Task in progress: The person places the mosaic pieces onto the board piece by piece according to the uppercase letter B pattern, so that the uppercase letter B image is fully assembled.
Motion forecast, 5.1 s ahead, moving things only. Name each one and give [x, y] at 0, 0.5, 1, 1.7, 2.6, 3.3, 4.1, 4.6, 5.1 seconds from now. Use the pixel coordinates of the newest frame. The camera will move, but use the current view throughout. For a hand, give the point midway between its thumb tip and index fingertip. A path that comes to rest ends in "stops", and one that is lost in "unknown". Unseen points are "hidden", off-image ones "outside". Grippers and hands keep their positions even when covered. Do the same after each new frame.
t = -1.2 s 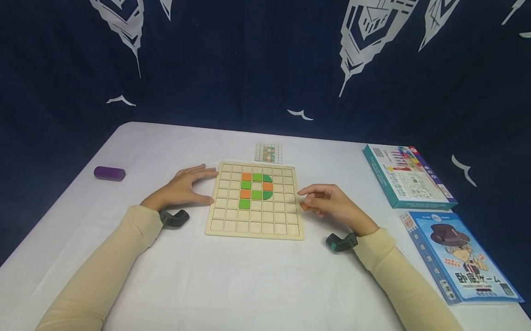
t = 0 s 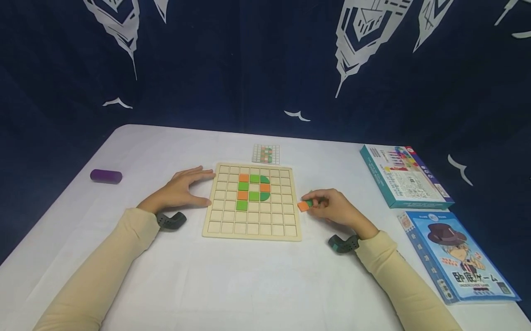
orange square tile: [303, 206] [304, 212] [305, 208] [292, 205] [263, 209] [254, 208] stops
right hand: [312, 207] [313, 214] [315, 210] [301, 208] [272, 210] [264, 210] [263, 210] [283, 204] [309, 198]

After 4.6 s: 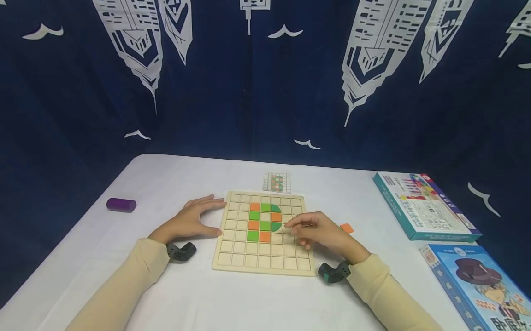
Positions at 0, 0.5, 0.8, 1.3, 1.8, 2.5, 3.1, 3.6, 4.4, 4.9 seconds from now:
teal quarter-circle tile: [323, 231] [323, 231] [323, 231] [323, 232] [323, 230] [327, 222] [310, 219] [290, 226] [275, 234] [276, 234]
right hand: [295, 231] [322, 225] [331, 224] [329, 228] [328, 230] [333, 223] [317, 218] [299, 226] [283, 231] [283, 233]

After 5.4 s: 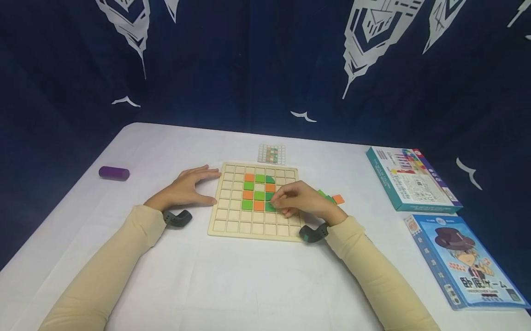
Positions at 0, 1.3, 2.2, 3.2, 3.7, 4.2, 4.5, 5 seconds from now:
orange square tile: [339, 199] [339, 199] [339, 198] [336, 189] [319, 187] [302, 186] [292, 187] [274, 193]
right hand: [280, 203] [348, 188] [347, 199] [345, 192] [328, 190] [313, 189] [300, 190] [283, 195]

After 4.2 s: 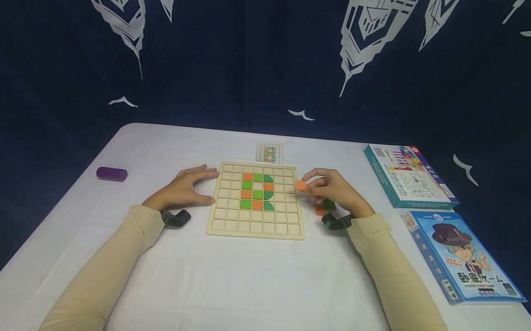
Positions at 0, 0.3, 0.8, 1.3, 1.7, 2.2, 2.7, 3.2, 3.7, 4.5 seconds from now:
orange square tile: [300, 185] [290, 186] [272, 192] [258, 196] [253, 202] [246, 212] stops
right hand: [310, 187] [298, 188] [281, 194] [268, 200] [262, 204] [256, 213] [254, 215] [254, 216] [268, 202] [319, 176]

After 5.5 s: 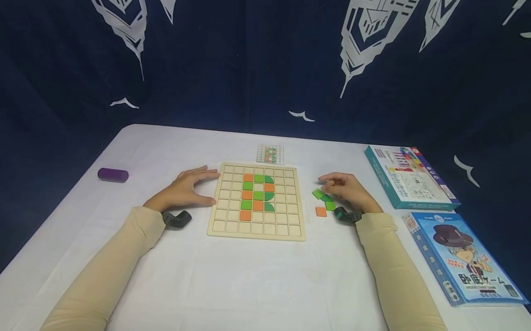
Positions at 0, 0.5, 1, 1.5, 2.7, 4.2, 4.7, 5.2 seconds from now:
green square tile: [318, 194] [317, 188] [318, 188] [317, 188] [298, 182] [251, 206] [247, 224] [244, 226]
right hand: [327, 186] [324, 186] [325, 189] [327, 189] [308, 184] [263, 208] [257, 225] [256, 229]

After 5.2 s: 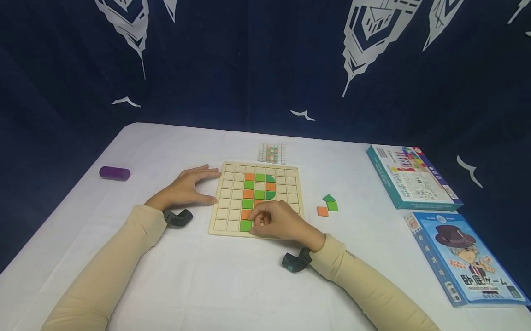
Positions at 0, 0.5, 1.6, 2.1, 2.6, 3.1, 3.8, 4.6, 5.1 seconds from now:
orange square tile: [322, 211] [322, 211] hidden hidden [322, 210] [322, 211] [305, 210] [276, 219] [263, 226]
right hand: [257, 228] [257, 226] [315, 208] [324, 207] [331, 212] [332, 213] [316, 212] [287, 222] [273, 228]

